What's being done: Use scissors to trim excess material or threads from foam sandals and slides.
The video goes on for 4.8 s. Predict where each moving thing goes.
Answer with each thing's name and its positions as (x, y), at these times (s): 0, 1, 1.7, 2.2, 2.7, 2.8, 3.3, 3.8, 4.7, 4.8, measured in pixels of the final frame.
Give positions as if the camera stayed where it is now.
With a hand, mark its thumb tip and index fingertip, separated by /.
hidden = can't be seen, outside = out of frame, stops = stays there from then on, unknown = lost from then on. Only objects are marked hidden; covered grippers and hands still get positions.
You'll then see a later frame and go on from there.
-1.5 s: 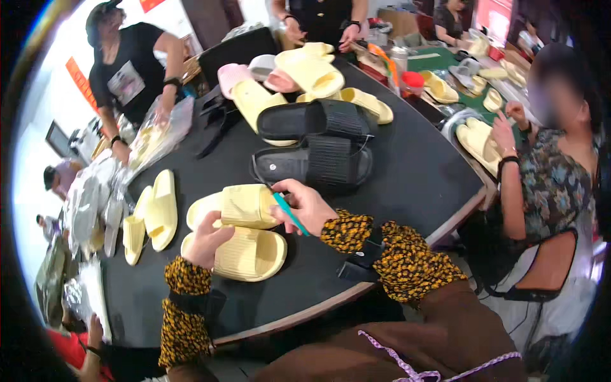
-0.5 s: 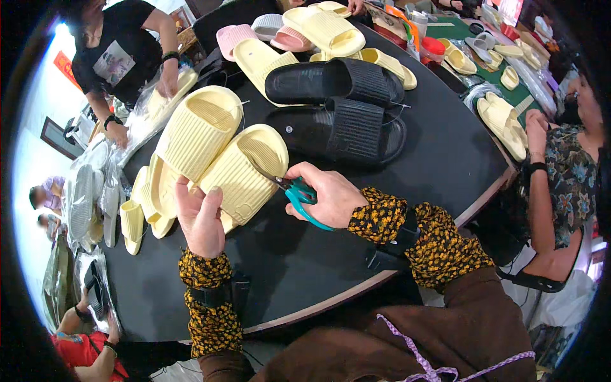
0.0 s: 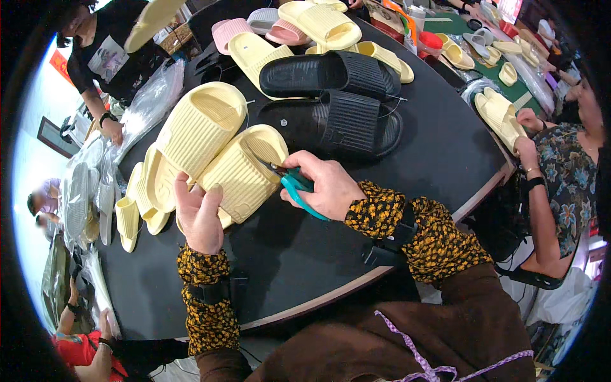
teal-handled scissors: (287, 178) (294, 168) (297, 164) (298, 162) (312, 150) (314, 146) (345, 119) (356, 107) (308, 140) (312, 138)
yellow foam slide: (196, 138) (220, 138) (217, 143) (218, 143) (206, 144) (203, 143) (240, 151) (250, 145) (259, 166) (261, 160)
yellow foam slide: (241, 175) (246, 200) (249, 200) (249, 201) (243, 198) (244, 198) (281, 207) (242, 230) (255, 232) (251, 226)
left hand: (214, 189)/(192, 162) (233, 202)/(219, 166) (235, 205)/(226, 165) (236, 206)/(225, 167) (229, 201)/(214, 165) (231, 201)/(217, 163) (257, 217)/(259, 175) (209, 241)/(196, 203) (231, 226)/(228, 186) (226, 217)/(223, 181)
right hand: (283, 196)/(288, 167) (286, 183)/(292, 152) (291, 180)/(297, 148) (289, 179)/(297, 149) (298, 163)/(306, 138) (301, 160)/(308, 136) (326, 126)/(335, 103) (335, 119)/(341, 96) (295, 157)/(304, 124) (298, 152)/(308, 120)

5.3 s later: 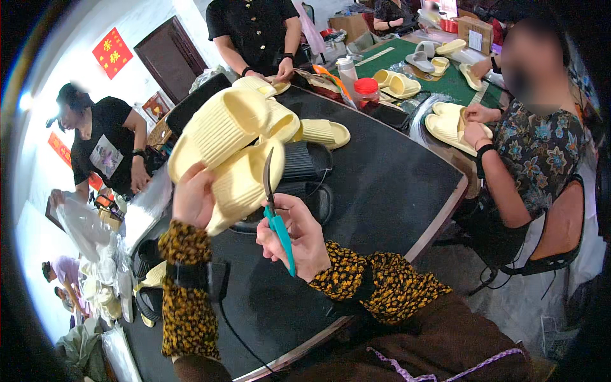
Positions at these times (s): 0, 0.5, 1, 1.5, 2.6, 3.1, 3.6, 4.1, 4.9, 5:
teal-handled scissors: (274, 220) (279, 223) (287, 227) (287, 224) (291, 229) (279, 225) (235, 251) (232, 288) (240, 293) (239, 293)
yellow foam slide: (218, 132) (321, 129) stops
yellow foam slide: (241, 183) (376, 189) (376, 189) (376, 189) (376, 189) (376, 189) (376, 189) (376, 189) hidden hidden
yellow foam slide: hidden hidden hidden hidden hidden (221, 160) (247, 252) stops
yellow foam slide: hidden hidden hidden hidden (214, 128) (186, 178) (215, 251) (215, 253) (208, 260) (208, 260)
black foam slide: (304, 160) (304, 160) (261, 166) (294, 156) (322, 160) stops
left hand: (211, 174)/(214, 159) (202, 186)/(190, 177) (259, 170)/(241, 167) (286, 148)/(268, 154) (249, 123)/(246, 123) (175, 181)/(177, 183) (213, 286)/(214, 283) (196, 281)/(201, 287) stops
right hand: (259, 235)/(264, 200) (271, 233)/(275, 203) (266, 243)/(273, 211) (270, 236)/(277, 204) (277, 245)/(279, 215) (272, 242)/(272, 214) (234, 268)/(232, 248) (232, 300)/(228, 295) (239, 302)/(240, 303) (239, 302)/(239, 302)

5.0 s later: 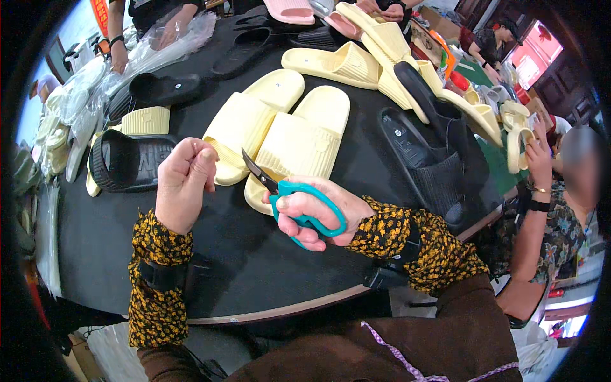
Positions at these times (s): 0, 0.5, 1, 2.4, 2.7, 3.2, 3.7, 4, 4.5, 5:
teal-handled scissors: (282, 192) (270, 211) (275, 200) (301, 148) (314, 132) (313, 130) (294, 151) (295, 155) (297, 153) (301, 153)
yellow foam slide: (299, 146) (299, 146) (299, 146) (299, 146) (299, 146) (210, 58) (153, 84) (153, 97) (159, 99) (162, 102)
yellow foam slide: (248, 124) (249, 123) (250, 126) (250, 126) (255, 126) (203, 139) (228, 107) (245, 112) (252, 113) (259, 117)
left hand: (209, 147)/(214, 158) (205, 145)/(211, 155) (188, 143)/(196, 152) (227, 164)/(227, 133) (275, 141)/(278, 110) (190, 87)/(192, 92) (179, 126)/(166, 101) (195, 141)/(169, 108) (209, 149)/(174, 111) (216, 153)/(182, 110)
right hand: (283, 206)/(268, 205) (278, 226)/(257, 222) (278, 210)/(267, 213) (295, 162)/(287, 146) (304, 140)/(297, 128) (303, 143)/(301, 123) (292, 168)/(302, 136) (294, 172)/(301, 140) (292, 170)/(300, 138) (296, 167)/(306, 134)

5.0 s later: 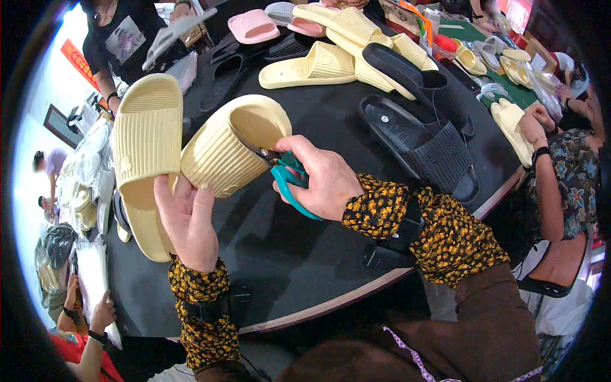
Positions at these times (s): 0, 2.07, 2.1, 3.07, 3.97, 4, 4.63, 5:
teal-handled scissors: (280, 167) (278, 159) (279, 159) (284, 146) (341, 102) (343, 102) (377, 74) (373, 89)
yellow foam slide: (148, 160) (200, 122) (201, 122) (211, 120) (221, 132) (223, 134) (271, 141) (305, 179)
yellow foam slide: (233, 146) (236, 180) (236, 181) (245, 181) (267, 215) (268, 216) (240, 272) (209, 266)
left hand: (203, 187)/(170, 159) (197, 182)/(200, 165) (198, 181)/(200, 165) (209, 184)/(210, 163) (244, 190)/(244, 176) (245, 191)/(244, 176) (274, 258)/(263, 241) (260, 300)/(270, 285)
right hand: (279, 181)/(280, 148) (282, 177)/(283, 139) (282, 177)/(283, 139) (283, 166)/(289, 127) (315, 118)/(331, 83) (317, 116)/(332, 83) (360, 84)/(366, 55) (367, 106)/(360, 72)

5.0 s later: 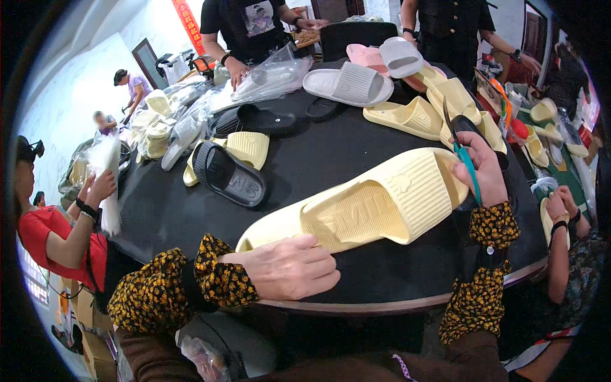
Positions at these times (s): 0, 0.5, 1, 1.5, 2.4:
teal-handled scissors: (460, 153) (434, 168) (405, 176) (405, 165) (420, 159)
yellow foam slide: (387, 202) (376, 208) (363, 209) (359, 212) (413, 45)
yellow foam slide: (284, 234) (293, 239) (296, 234) (297, 244) (392, 55)
left hand: (313, 280)/(329, 271) (270, 268)/(260, 212) (270, 265)/(264, 209) (242, 259)/(257, 227) (370, 47)/(382, 57)
right hand: (453, 164)/(454, 136) (429, 179)/(427, 156) (400, 191)/(401, 167) (396, 174)/(398, 156) (413, 158)/(413, 151)

